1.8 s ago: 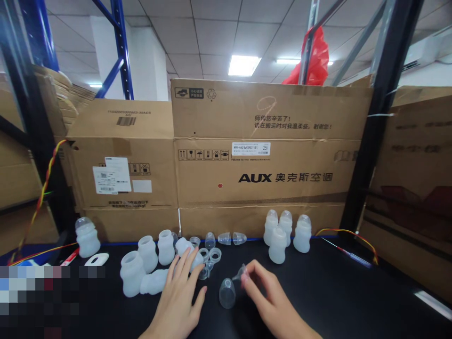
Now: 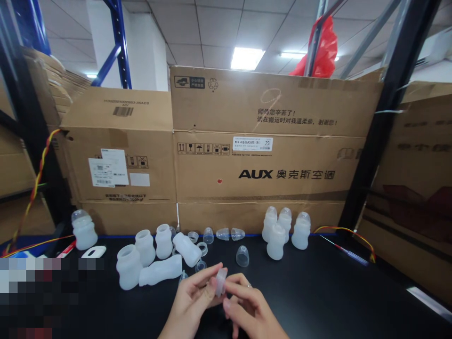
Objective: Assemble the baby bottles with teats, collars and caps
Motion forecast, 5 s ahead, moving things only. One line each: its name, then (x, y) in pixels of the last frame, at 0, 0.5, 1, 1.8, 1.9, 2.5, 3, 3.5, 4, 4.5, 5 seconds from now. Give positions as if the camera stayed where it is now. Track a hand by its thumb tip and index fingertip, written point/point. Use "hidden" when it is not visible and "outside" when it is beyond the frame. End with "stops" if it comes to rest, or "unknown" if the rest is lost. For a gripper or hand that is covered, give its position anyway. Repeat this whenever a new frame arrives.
frosted baby bottle body: (186, 250) (186, 250) (186, 250) (186, 250) (186, 250) (186, 250) (186, 250) (179, 241) (229, 280) (222, 292) (219, 295)
clear silicone teat: (225, 288) (213, 287) (217, 294) (221, 288) (220, 290) (220, 293) (222, 285) (220, 288) (241, 252) (234, 285) (232, 293)
translucent screw collar: (221, 282) (221, 289) (227, 298) (229, 291) (228, 294) (226, 300) (230, 293) (228, 294) (242, 261) (232, 291) (234, 298)
left hand: (218, 279)/(223, 266) (218, 293)/(224, 273) (223, 306)/(226, 282) (223, 281)/(218, 282) (223, 282)/(218, 287) (217, 282)/(213, 279) (193, 267)/(201, 255) (185, 258)/(194, 251) (211, 302)/(230, 303) (230, 327)/(220, 277) (236, 329)/(233, 279)
right hand: (224, 305)/(209, 295) (222, 322)/(213, 283) (217, 311)/(210, 281) (225, 301)/(230, 277) (225, 305)/(224, 284) (222, 308)/(221, 297) (224, 305)/(227, 291) (223, 310)/(226, 292) (248, 262)/(237, 262) (237, 312)/(229, 280) (234, 315)/(231, 281)

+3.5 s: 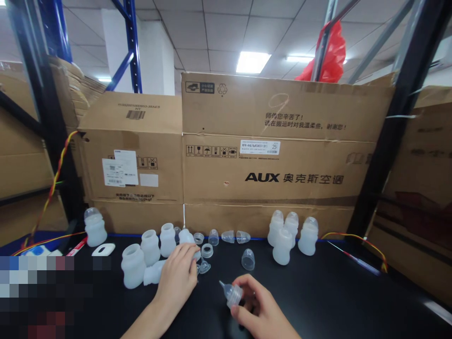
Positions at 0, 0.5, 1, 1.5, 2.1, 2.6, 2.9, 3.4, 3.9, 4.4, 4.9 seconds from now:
frosted baby bottle body: (187, 240) (241, 280) (231, 292) (229, 294) (235, 317) (231, 326) (208, 298) (218, 310) (222, 317) (236, 326) (216, 294)
clear silicone teat: (227, 289) (248, 254) (242, 286) (240, 294) (250, 290) (253, 291) (228, 255) (247, 282) (251, 294) (264, 310) (241, 270)
translucent screw collar: (234, 296) (249, 263) (241, 293) (242, 300) (247, 298) (247, 302) (225, 267) (239, 291) (242, 299) (255, 316) (233, 279)
left hand: (192, 258)/(201, 251) (218, 303)/(237, 305) (236, 329)/(227, 278) (244, 331)/(239, 281) outside/(252, 307) outside/(242, 326) (234, 294)/(227, 299) (242, 336)/(236, 320) (237, 336)/(231, 324) outside/(228, 330) (230, 295)/(225, 299)
right hand: (230, 311)/(232, 294) (256, 264)/(244, 264) (246, 314)/(237, 281) (243, 317)/(239, 283) (251, 320)/(238, 284) (254, 329)/(238, 295) (252, 296)/(244, 284) (244, 311)/(240, 263) (237, 308)/(237, 287) (253, 260)/(248, 304) (250, 268)/(250, 259)

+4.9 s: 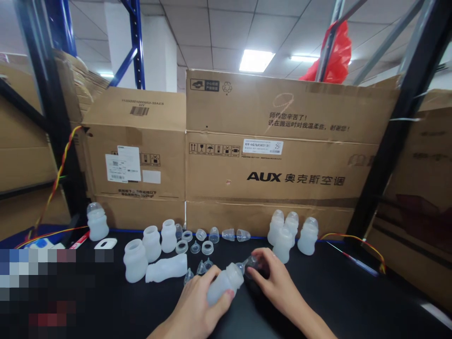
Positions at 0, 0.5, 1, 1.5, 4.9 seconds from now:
frosted baby bottle body: (220, 287) (219, 291) (216, 316) (230, 292) (272, 260)
clear dome cap: (254, 263) (246, 273) (251, 287) (253, 269) (275, 241)
clear silicone teat: (242, 266) (245, 274) (249, 288) (251, 270) hidden
translucent screw collar: (234, 275) (238, 280) (240, 295) (245, 277) hidden
left hand: (231, 290)/(225, 294) (235, 297)/(229, 300) (224, 280)/(234, 329) (242, 304)/(239, 282) (212, 271)/(214, 269)
right hand: (250, 265)/(251, 256) (250, 281)/(243, 265) (257, 303)/(248, 274) (253, 275)/(252, 251) unknown

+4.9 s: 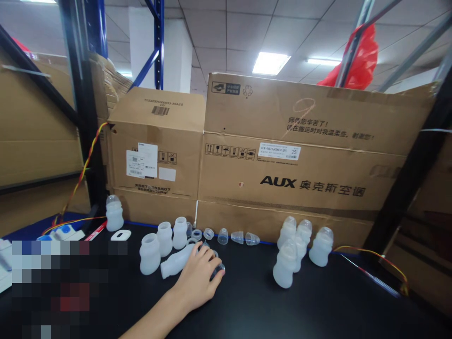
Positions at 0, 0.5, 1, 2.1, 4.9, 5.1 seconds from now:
translucent screw collar: (213, 254) (220, 255) (232, 262) (250, 289) (256, 295) (261, 304)
clear silicone teat: (219, 270) (226, 272) (237, 281) (254, 294) (245, 291) (251, 300)
left hand: (222, 271)/(223, 270) (227, 278)/(231, 274) (236, 285)/(242, 281) (252, 308)/(250, 292) (252, 326)/(248, 285) (256, 333)/(258, 287)

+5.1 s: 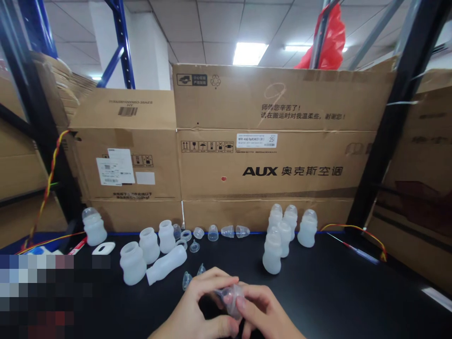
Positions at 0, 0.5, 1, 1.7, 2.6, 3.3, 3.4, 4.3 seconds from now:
frosted baby bottle body: (167, 264) (167, 264) (167, 261) (238, 278) (233, 304) (233, 303) (232, 301) (231, 305)
translucent screw collar: (235, 300) (243, 314) (233, 317) (248, 260) (236, 288) (235, 288) (234, 285) (242, 291)
clear silicone teat: (227, 298) (235, 320) (229, 312) (251, 255) (236, 282) (236, 283) (234, 281) (246, 283)
left hand: (236, 330)/(240, 281) (235, 307)/(222, 312) (182, 254)/(187, 243) (219, 287)/(211, 263) (244, 334)/(235, 309) (243, 318)/(232, 310) (243, 320)/(232, 306) (247, 328)/(235, 301)
right hand: (235, 300)/(220, 307) (244, 317)/(238, 296) outside/(228, 305) (254, 262)/(248, 262) (239, 304)/(233, 271) (231, 314)/(228, 273) (233, 307)/(229, 274) (247, 305)/(245, 259)

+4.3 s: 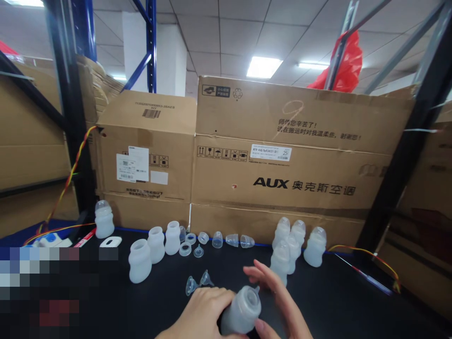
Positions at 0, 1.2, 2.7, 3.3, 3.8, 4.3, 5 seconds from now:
frosted baby bottle body: (238, 316) (232, 300) (223, 288) (213, 292) (230, 290) (244, 289) (259, 268)
translucent screw collar: (248, 303) (241, 279) (237, 267) (238, 282) (241, 277) (243, 273) hidden
clear silicone teat: (252, 296) (245, 268) (244, 258) (248, 279) (245, 271) (242, 264) hidden
clear dome cap: (232, 240) (232, 240) (246, 256) (248, 279) (244, 271) (241, 265) (262, 246)
clear silicone teat: (206, 280) (206, 280) hidden hidden hidden hidden (220, 290)
left hand: outside/(239, 313) (236, 318)/(223, 309) (231, 296)/(232, 278) (225, 292)/(228, 274) unknown
right hand: (255, 318)/(256, 270) (239, 264)/(239, 249) (251, 269)/(240, 252) (246, 295)/(240, 267) unknown

